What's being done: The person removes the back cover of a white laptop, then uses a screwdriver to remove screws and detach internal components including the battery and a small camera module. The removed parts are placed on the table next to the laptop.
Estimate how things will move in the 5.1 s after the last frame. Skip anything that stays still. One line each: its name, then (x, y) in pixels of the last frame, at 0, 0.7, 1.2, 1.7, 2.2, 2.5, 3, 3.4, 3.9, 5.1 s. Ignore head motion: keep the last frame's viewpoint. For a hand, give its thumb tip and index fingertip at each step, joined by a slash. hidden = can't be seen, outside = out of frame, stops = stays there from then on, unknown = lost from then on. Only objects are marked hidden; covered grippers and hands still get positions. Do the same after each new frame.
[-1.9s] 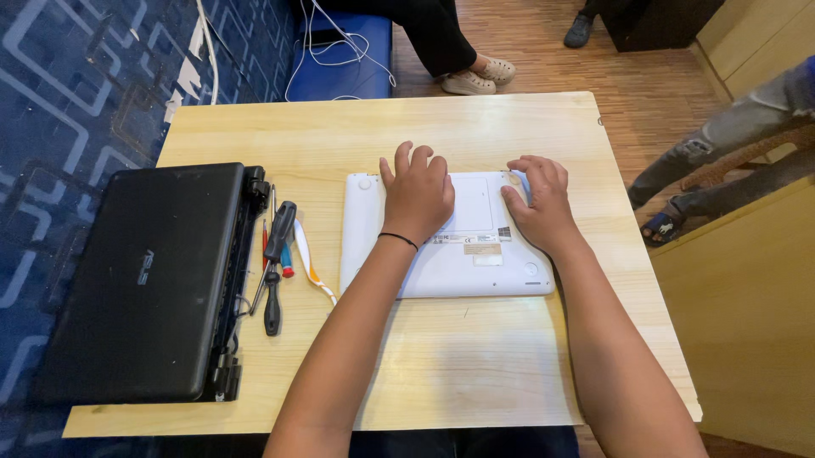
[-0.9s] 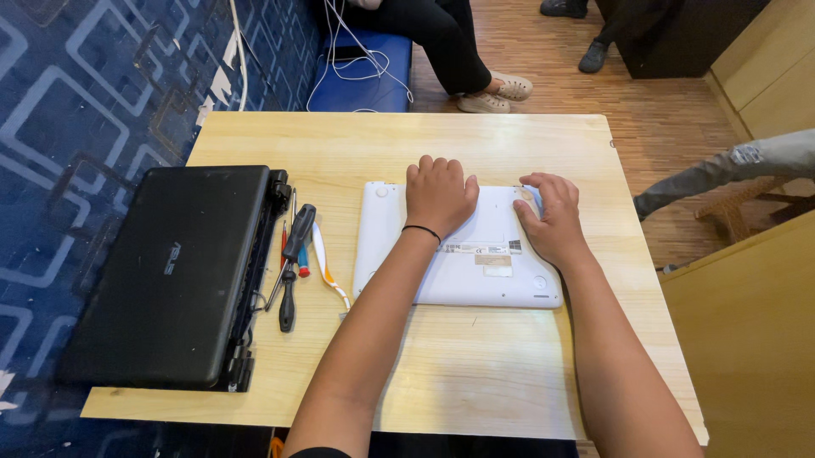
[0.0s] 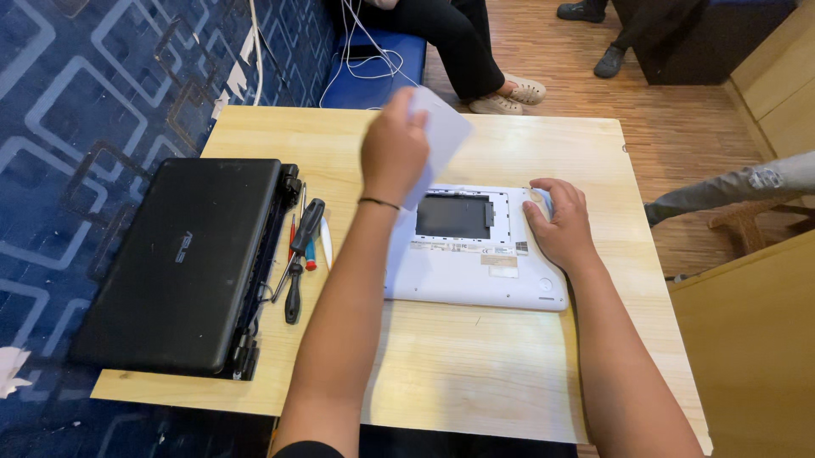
small white access panel: (436, 134) (349, 167) stops
thick black-handled screwdriver: (301, 240) hidden hidden (383, 227) (412, 232) (428, 226) (435, 220) (433, 216) (411, 215) (364, 213)
long slim black-handled screwdriver: (295, 272) (288, 272) (281, 271) (390, 289) (432, 273) (441, 254) (439, 250) (447, 251) (426, 246) (358, 270)
teal screwdriver with red cap: (311, 253) (312, 254) (298, 231) (391, 247) (424, 256) (429, 258) (415, 250) (347, 249) (385, 237) (334, 214)
thin red pry tool: (293, 234) hidden hidden (406, 256) (442, 258) (449, 254) (449, 249) (454, 239) (436, 243) (399, 220)
left hand: (419, 116)/(412, 96) (329, 192)/(327, 185) (297, 174)/(312, 160) (362, 186)/(387, 175) (385, 206)/(406, 207) (433, 240)/(420, 222) (408, 222)/(420, 224) (326, 197)/(330, 187) (420, 222)/(414, 226) (377, 188)/(372, 206)
right hand: (529, 204)/(532, 187) (529, 205)/(533, 187) (529, 205)/(532, 189) (432, 288)/(410, 259) (420, 286)/(414, 256) (429, 279)/(432, 248) (438, 265)/(435, 243) (443, 256)/(437, 238) (434, 264)/(425, 237) (449, 261)/(427, 262)

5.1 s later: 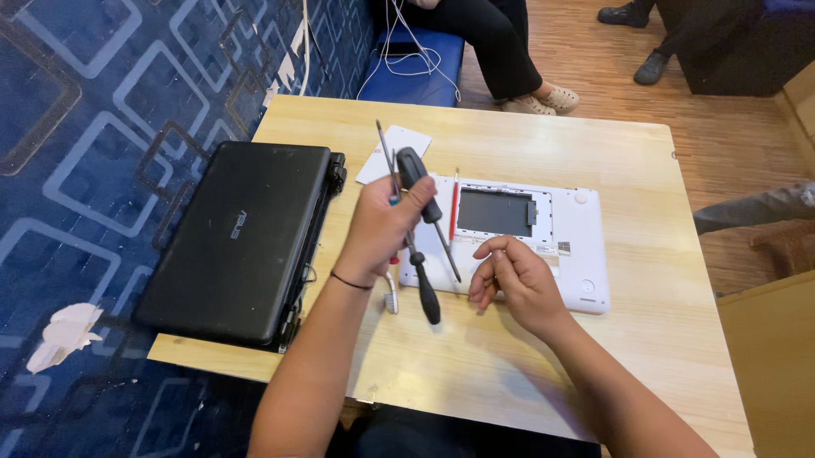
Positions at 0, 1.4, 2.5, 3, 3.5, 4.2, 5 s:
thick black-handled screwdriver: (424, 200) (379, 203) hidden (345, 220) stops
long slim black-handled screwdriver: (415, 254) (345, 266) (344, 263) stops
teal screwdriver with red cap: (395, 200) (372, 193) hidden hidden hidden (480, 268) (550, 336)
thin red pry tool: (453, 210) (512, 245) (606, 213) stops
white and orange toothbrush: (387, 280) (387, 280) (386, 257) (407, 213) (402, 236) (363, 237) (363, 237)
left hand: (436, 177)/(427, 195) (395, 201)/(372, 216) (355, 193)/(351, 191) (433, 245)/(422, 237) (392, 266)/(389, 249) (482, 219)/(495, 242) (476, 214)/(476, 183)
right hand: (497, 254)/(474, 254) (501, 242)/(498, 255) (619, 211)/(624, 216) (613, 219)/(613, 216) (624, 213)/(623, 213) (484, 307)/(507, 260) (569, 369)/(556, 326)

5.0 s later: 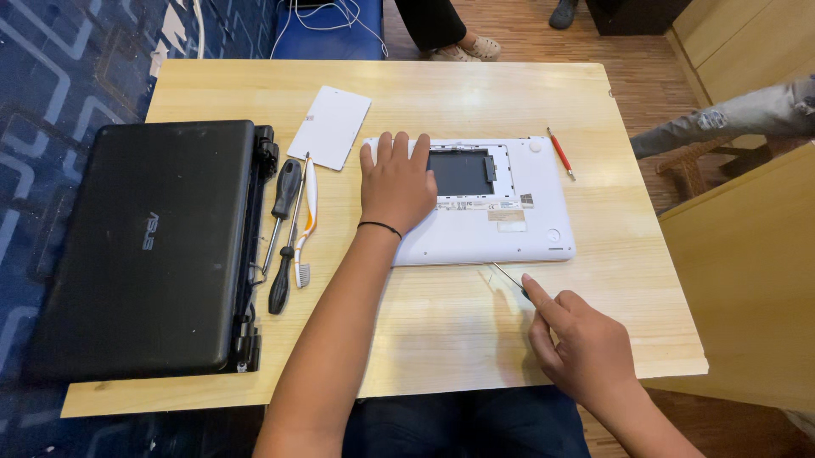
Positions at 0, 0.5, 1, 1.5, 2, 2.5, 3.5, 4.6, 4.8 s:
white laptop back cover: (469, 201) (464, 215) (464, 214) (464, 214) (463, 211) (479, 205) (165, 212) (156, 215) (156, 215)
teal screwdriver with red cap: (523, 291) (507, 292) (507, 293) (505, 284) (505, 296) (502, 292) (608, 196) (594, 191) (594, 191)
thin red pry tool: (560, 153) (560, 153) (560, 153) (560, 153) (560, 153) (560, 153) (560, 153) (548, 143) (576, 138)
left hand: (428, 176)/(424, 141) (409, 196)/(411, 156) (443, 206)/(439, 199) (476, 243)/(469, 210) (469, 280)/(477, 233) (485, 273)/(489, 226) (260, 213)/(212, 183) (498, 267)/(500, 268) (506, 260)/(507, 232)
right hand: (545, 320)/(528, 280) (540, 330)/(517, 293) (531, 337)/(517, 296) (528, 304)/(518, 286) (529, 328)/(513, 297) (520, 333)/(504, 294) (602, 208)/(602, 182) (542, 141)/(549, 143) (571, 117)/(577, 121)

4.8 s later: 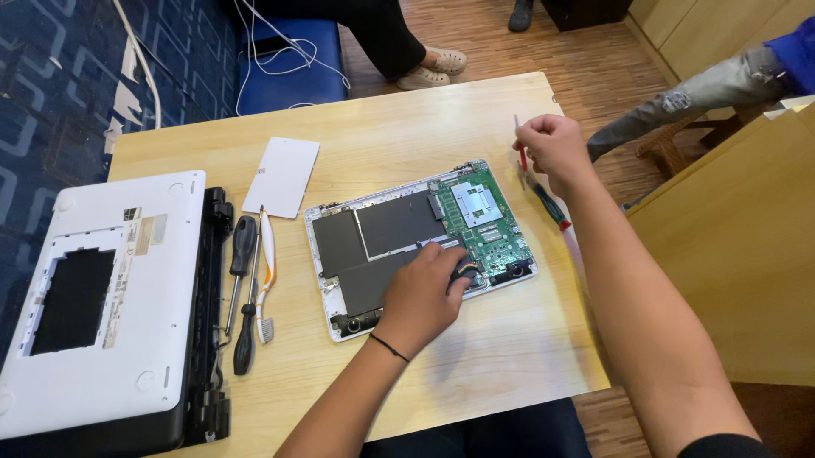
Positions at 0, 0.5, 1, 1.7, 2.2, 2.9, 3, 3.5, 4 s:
teal screwdriver with red cap: (548, 204) (548, 204) (548, 204) (499, 171) (507, 186) (519, 207) (516, 208) (408, 231) (249, 265)
thin red pry tool: (522, 153) (556, 171) (564, 139) (616, 141) (612, 141) (608, 143) (609, 142) (607, 140) (572, 145)
left hand: (465, 286)/(463, 257) (473, 291)/(467, 278) (476, 272)/(479, 251) (540, 153)/(536, 147) (534, 205)/(539, 211) (551, 224)/(541, 194) (546, 216)/(537, 190) (557, 220)/(566, 222) (268, 299)/(262, 257)
right hand: (515, 133)/(522, 135) (560, 149)/(553, 142) (574, 113)/(567, 114) (633, 123)/(620, 138) (629, 121)/(617, 133) (629, 122)/(619, 131) (629, 123)/(619, 130) (625, 117)/(617, 128) (582, 124)/(584, 133)

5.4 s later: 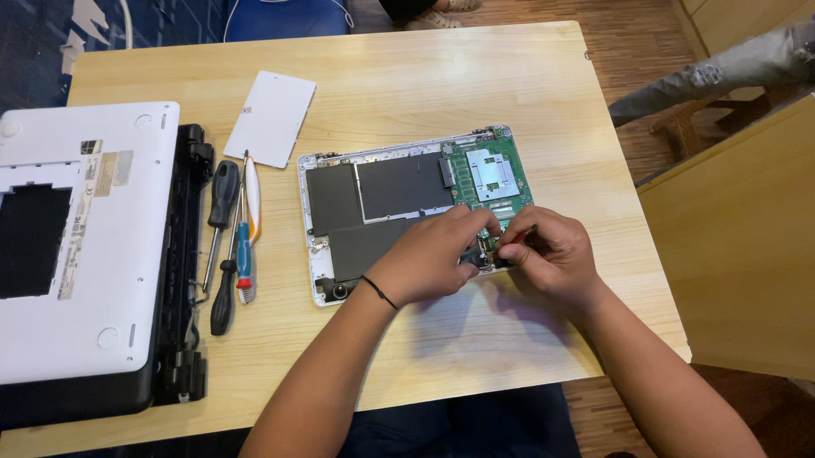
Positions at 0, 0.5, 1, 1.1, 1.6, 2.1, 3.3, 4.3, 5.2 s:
thin red pry tool: (502, 239) (497, 258) (502, 249) (505, 249) (505, 251) (500, 253) (507, 245) (523, 239) (525, 238)
left hand: (472, 275)/(487, 234) (490, 271)/(488, 262) (493, 266)/(490, 256) (492, 265)/(493, 254) (490, 263)/(489, 260) (494, 266)/(480, 258) (480, 252)/(488, 248) (481, 250)/(492, 243) (484, 256)/(496, 246)
right hand: (497, 245)/(503, 243) (490, 258)/(489, 263) (496, 248)/(486, 230) (500, 252)/(493, 235) (503, 248)/(495, 237) (491, 263)/(484, 241) (517, 229)/(519, 221) (542, 207)/(545, 214) (537, 206)/(537, 215)

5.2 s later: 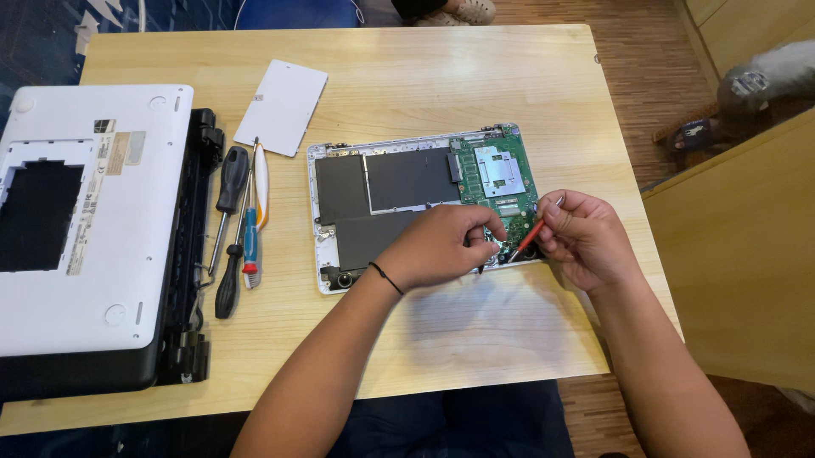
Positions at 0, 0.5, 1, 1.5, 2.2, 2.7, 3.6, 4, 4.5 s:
white laptop body: (425, 207) (425, 207) (425, 207) (425, 207) (425, 207) (425, 207) (469, 201) (477, 201) (477, 201)
thin red pry tool: (531, 234) (534, 225) (529, 207) (535, 202) (546, 212) (557, 208) (614, 195) (494, 210) (480, 211)
left hand: (491, 249)/(503, 241) (503, 243)/(511, 243) (496, 217)/(497, 219) (491, 214)/(494, 215) (502, 231)/(495, 237) (294, 193)/(289, 192) (355, 216)/(352, 198) (444, 240)/(453, 230) (442, 242)/(443, 236)
right hand: (544, 204)/(544, 212) (553, 199)/(548, 206) (556, 192)/(550, 196) (564, 191)/(556, 194) (507, 228)/(517, 221) (519, 213)/(530, 209) (571, 199)/(587, 195) (458, 236)/(469, 220) (462, 223)/(472, 207)

